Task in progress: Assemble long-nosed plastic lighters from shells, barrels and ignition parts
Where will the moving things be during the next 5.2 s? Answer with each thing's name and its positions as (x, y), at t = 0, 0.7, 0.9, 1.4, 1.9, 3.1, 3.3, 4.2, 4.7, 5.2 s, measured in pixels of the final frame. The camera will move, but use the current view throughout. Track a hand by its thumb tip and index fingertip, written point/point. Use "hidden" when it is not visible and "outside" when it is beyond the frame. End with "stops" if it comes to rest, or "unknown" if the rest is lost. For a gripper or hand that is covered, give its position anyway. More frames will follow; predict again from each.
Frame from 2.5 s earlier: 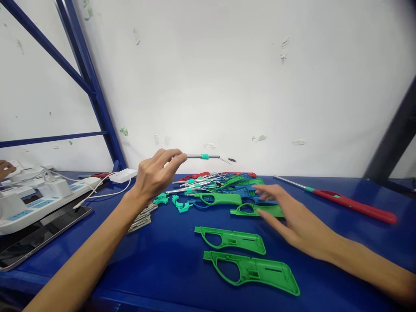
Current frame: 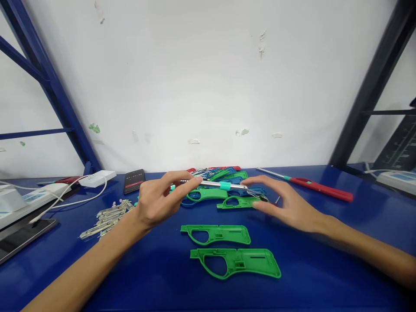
metal barrel with teal collar and wires: (225, 185) (232, 193) (231, 195) (232, 195) (232, 197) (225, 206) (222, 204) (216, 200) stops
left hand: (181, 179)/(200, 179) (200, 186)/(207, 188) (203, 189)/(207, 185) (204, 194)/(204, 187) (207, 197)/(205, 192) (222, 211)/(222, 202) (219, 207)/(219, 202) (214, 206)/(218, 199) (214, 204)/(214, 197) (214, 206)/(213, 198)
right hand: (249, 203)/(240, 185) (248, 210)/(243, 196) (248, 209)/(244, 197) (249, 207)/(245, 197) (248, 207)/(246, 200) (241, 216)/(241, 210) (242, 215)/(241, 208) (244, 214)/(241, 204) (245, 213)/(243, 203) (246, 209)/(244, 205)

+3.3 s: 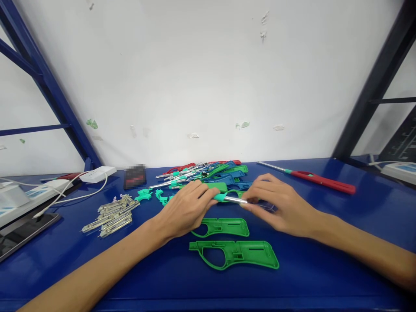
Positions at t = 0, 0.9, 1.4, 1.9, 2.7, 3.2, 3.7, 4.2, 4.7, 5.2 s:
left hand: (218, 201)/(218, 196) (213, 200)/(216, 193) (213, 198)/(213, 191) (213, 200)/(212, 192) (213, 199)/(215, 194) (213, 200)/(219, 194) (202, 193)/(218, 194) (204, 193)/(218, 192) (204, 194)/(218, 193) (201, 193)/(218, 192)
right hand: (241, 208)/(240, 201) (243, 207)/(240, 198) (244, 206)/(242, 197) (245, 202)/(243, 198) (245, 203)/(244, 198) (246, 202)/(244, 198) (246, 201)/(244, 199) (248, 198)/(242, 199) stops

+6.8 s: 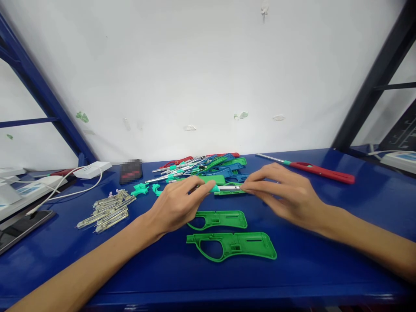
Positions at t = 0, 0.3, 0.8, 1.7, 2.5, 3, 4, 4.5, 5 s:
metal barrel with teal collar and wires: (216, 188) (216, 188) (214, 189) (208, 187) (175, 235) (169, 240) (164, 254) stops
left hand: (205, 189)/(214, 185) (207, 191)/(215, 184) (208, 195)/(215, 183) (201, 190)/(209, 184) (166, 233)/(181, 237) (172, 240)/(175, 240) (165, 254)/(174, 240) (175, 249)/(188, 252) (174, 251)/(189, 251)
right hand: (250, 187)/(240, 191) (248, 187)/(244, 189) (241, 195)/(237, 183) (266, 171)/(245, 173) (295, 236)/(277, 207) (261, 254)/(247, 233) (264, 257)/(246, 238) stops

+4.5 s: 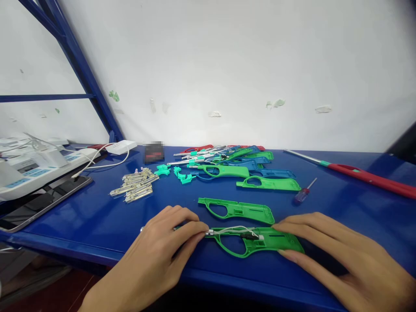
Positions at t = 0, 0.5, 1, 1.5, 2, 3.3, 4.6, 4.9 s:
left hand: (198, 229)/(211, 234) (196, 231)/(212, 234) (192, 230)/(214, 229) (190, 232)/(219, 230) (173, 249)/(216, 227) (172, 253)/(215, 232) (177, 247)/(217, 232) (177, 246)/(216, 231)
right hand: (288, 256)/(268, 233) (288, 258)/(268, 235) (290, 257)/(270, 234) (289, 257)/(268, 234) (286, 250)/(272, 231) (261, 245)/(261, 238) (262, 234)/(257, 234) (262, 234)/(257, 237)

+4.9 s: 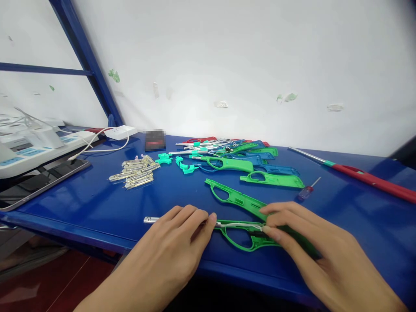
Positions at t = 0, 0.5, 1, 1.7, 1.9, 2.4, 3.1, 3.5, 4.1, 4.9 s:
left hand: (178, 235)/(218, 222) (175, 238)/(220, 218) (177, 236)/(219, 220) (176, 235)/(219, 221) (177, 235)/(219, 221) (179, 234)/(220, 221) (176, 236)/(217, 223) (178, 237)/(219, 222) (211, 244)/(244, 229) (219, 240)/(242, 232)
right hand: (267, 228)/(260, 230) (266, 229)/(260, 237) (270, 236)/(265, 238) (274, 246)/(260, 244) (277, 250)/(262, 244) (283, 249)/(265, 246) (267, 260)/(249, 228) (267, 258)/(250, 226) (267, 262)/(249, 227) (264, 259)/(247, 226)

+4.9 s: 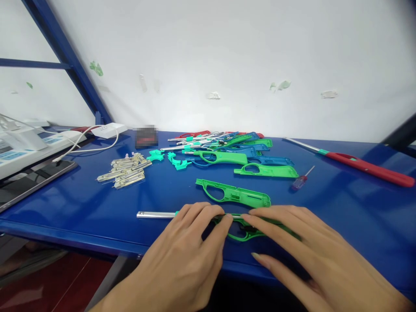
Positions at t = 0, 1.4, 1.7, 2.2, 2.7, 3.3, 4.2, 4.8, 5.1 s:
right hand: (258, 251)/(240, 219) (262, 257)/(244, 224) (262, 256)/(243, 225) (263, 256)/(244, 223) (262, 256)/(243, 223) (262, 256)/(243, 220) (263, 257)/(243, 218) (266, 258)/(244, 220) (267, 255)/(245, 223)

